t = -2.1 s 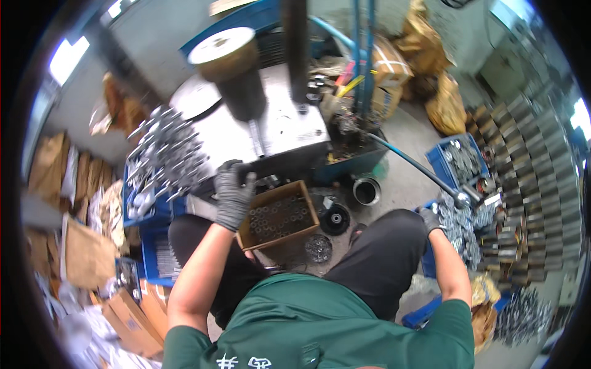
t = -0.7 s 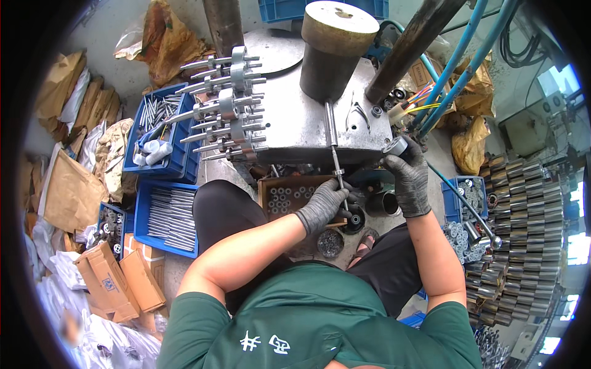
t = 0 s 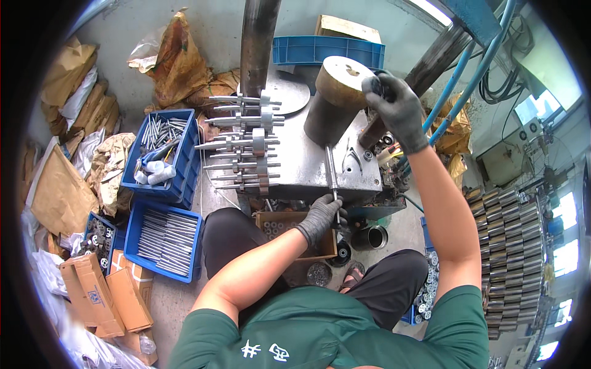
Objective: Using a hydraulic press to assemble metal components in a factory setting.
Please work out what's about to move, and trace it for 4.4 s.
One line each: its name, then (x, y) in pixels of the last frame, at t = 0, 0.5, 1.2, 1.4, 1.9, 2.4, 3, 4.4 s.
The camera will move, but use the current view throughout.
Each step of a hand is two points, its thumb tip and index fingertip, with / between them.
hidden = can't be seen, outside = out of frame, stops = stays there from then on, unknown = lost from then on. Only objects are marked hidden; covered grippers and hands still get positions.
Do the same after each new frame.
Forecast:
round metal rotor with holes: (373, 86) (358, 70) stops
steel shaft with collar: (336, 203) (337, 198) (334, 170) (358, 105) (341, 48) (351, 49) stops
steel pressing tube: (331, 167) (331, 166) (318, 130) (301, 49) (313, 0) (354, 1) (359, 4) (354, 16)
blue press lever with ball knob: (416, 206) (416, 206) (433, 221) (449, 213) (443, 188) (441, 211) (427, 229) (423, 230)
left hand: (341, 200)/(342, 200) (341, 201)/(339, 198) (338, 177)/(333, 145) (362, 104)/(353, 72) (344, 41)/(339, 28) (358, 47)/(356, 28) (358, 49)/(353, 45) (358, 48)/(353, 43)
right hand: (370, 93)/(377, 81) (362, 73)/(371, 61) (452, 245)/(452, 235) (478, 204)/(485, 191) (473, 153)/(476, 149) (467, 212)/(470, 201) (438, 272)/(438, 265) (433, 273)/(436, 271)

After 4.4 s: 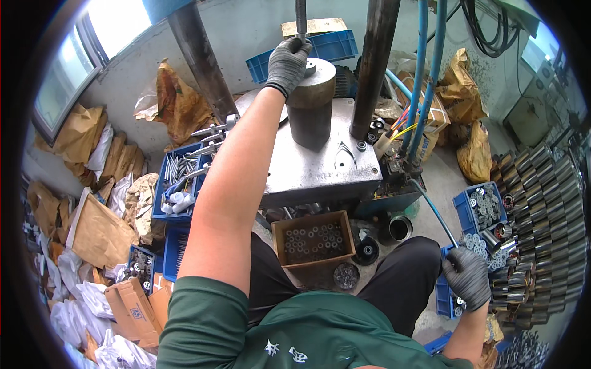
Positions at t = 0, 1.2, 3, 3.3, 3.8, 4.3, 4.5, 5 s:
round metal rotor with holes: (309, 68) (309, 68) (309, 68) (309, 68) (308, 69) (313, 67) (330, 103) (330, 214)
steel shaft with collar: (304, 46) (305, 49) (305, 56) (305, 56) (304, 57) (309, 57) (328, 95) (327, 202)
steel pressing tube: (301, 16) (301, 19) (302, 26) (302, 25) (301, 24) (318, 27) (335, 86) (322, 167)
blue press lever with ball knob: (436, 214) (439, 213) (440, 213) (444, 203) (456, 168) (454, 155) (453, 154) (453, 161)
left hand: (307, 46)/(304, 42) (308, 48)/(308, 46) (307, 43)/(309, 47) (307, 43)/(307, 45) (306, 43)/(307, 44) (315, 55)/(315, 47) (333, 104)/(327, 88) (324, 184)/(331, 190)
right hand: (447, 263)/(451, 260) (449, 264)/(449, 260) (456, 257)/(451, 249) (471, 227)/(469, 220) (487, 121)/(489, 109) (465, 89)/(478, 78) (461, 90)/(473, 85) (471, 109)/(476, 106)

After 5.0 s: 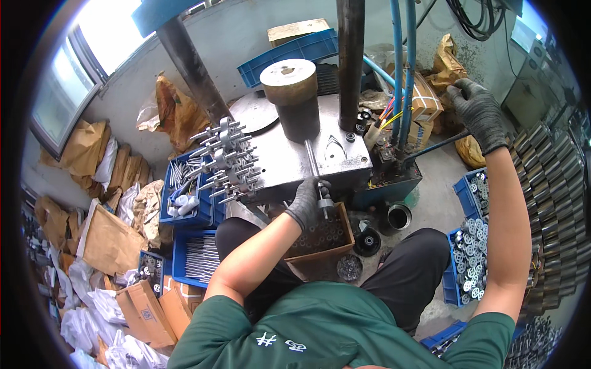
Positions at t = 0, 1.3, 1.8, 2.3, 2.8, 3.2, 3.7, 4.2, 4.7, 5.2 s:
round metal rotor with holes: (325, 204) (229, 119) (221, 120) stops
steel shaft with collar: (321, 193) (210, 128) stops
blue press lever with ball knob: (441, 143) (445, 188) stops
handful of small circlips: hidden hidden hidden hidden hidden hidden hidden (360, 259) (338, 196) (310, 214)
left hand: (317, 177)/(324, 182) (201, 133)/(209, 130) (336, 202)/(346, 183) (348, 198)/(353, 191) (348, 205)/(352, 200) (348, 202)/(352, 200) (353, 204)/(355, 203) (356, 200)/(357, 200) (339, 182)/(349, 184) (310, 208)/(312, 204)
right hand: (449, 88)/(456, 85) (392, 233)/(388, 227) (399, 239)/(394, 237) (342, 269)/(342, 268) (343, 269)/(344, 266) (350, 269)/(349, 261) (355, 268)/(351, 260) (358, 260)/(356, 259) (342, 186)/(340, 183) (365, 177)/(358, 161)

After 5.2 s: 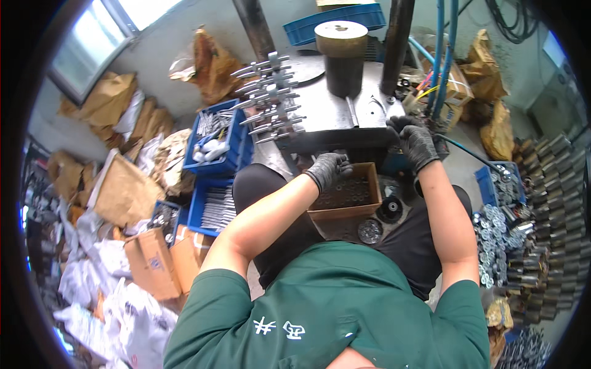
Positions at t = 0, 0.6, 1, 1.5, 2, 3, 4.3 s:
silver circlip pliers: (377, 104) (377, 104) (377, 102) (394, 85) (399, 91) (391, 100) (366, 115)
handful of small circlips: (343, 166) (344, 132) (337, 124) (341, 125) (346, 127) (360, 134) (339, 126)
left hand: (344, 160)/(346, 157) (346, 119)/(349, 121) (339, 111)/(343, 113) (342, 110)/(346, 111) (352, 113)/(354, 112) (364, 121)/(369, 123) (343, 115)/(343, 116)
right hand: (402, 133)/(396, 119) (385, 106)/(384, 103) (383, 109)/(384, 100) (410, 93)/(395, 89) (396, 105)/(388, 100) (380, 119)/(382, 113) (385, 129)/(371, 112)

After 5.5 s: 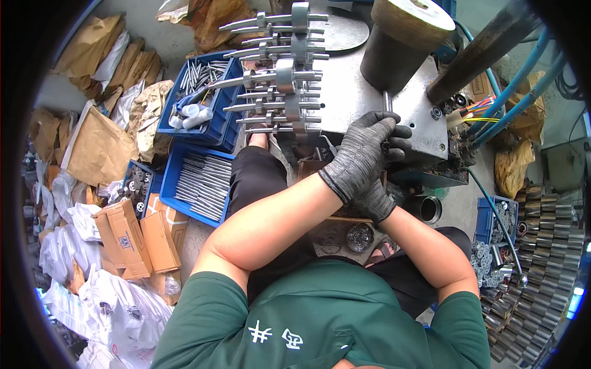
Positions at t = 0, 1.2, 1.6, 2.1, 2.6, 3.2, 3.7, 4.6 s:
silver circlip pliers: (331, 148) (324, 145) (406, 148) (422, 132) (428, 130) (430, 130) (415, 128) (407, 140)
handful of small circlips: (385, 146) hidden hidden hidden (388, 153) (390, 160) (373, 139) (367, 138)
left hand: (389, 120)/(395, 118) (388, 117)/(390, 114) (383, 119)/(390, 113) (397, 146)/(395, 142) (396, 144)/(399, 140) (401, 147)/(403, 145) (382, 120)/(384, 123) (378, 124)/(376, 124)
right hand: (333, 167)/(332, 153) (345, 152)/(327, 145) (386, 161)/(388, 147) (403, 150)/(409, 139) (412, 150)/(414, 137) (413, 152)/(414, 130) (417, 160)/(421, 126) (423, 155)/(416, 134)

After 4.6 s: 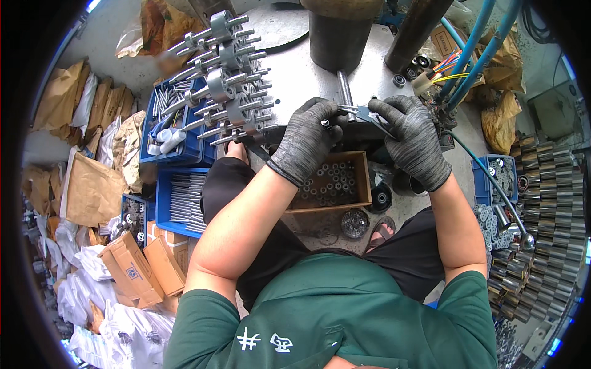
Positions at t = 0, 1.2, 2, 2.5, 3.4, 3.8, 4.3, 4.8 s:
silver circlip pliers: (367, 114) (310, 134) (305, 128) (299, 130) (397, 108) (395, 109) (392, 120) (398, 114)
handful of small circlips: (326, 123) (349, 127) hidden hidden hidden hidden hidden (350, 140)
left hand: (333, 106)/(332, 106) (348, 108)/(362, 106) (348, 111)/(353, 107) (347, 103)/(353, 101) (356, 122)/(361, 119) (366, 134)/(368, 131) (368, 138)/(372, 134) (351, 123)/(361, 121)
right hand: (389, 126)/(374, 106) (322, 144)/(318, 138) (349, 117)/(347, 102) (321, 131)/(300, 123) (377, 136)/(383, 112) (377, 136)/(382, 121) (382, 145)/(381, 129) (386, 136)/(384, 118)

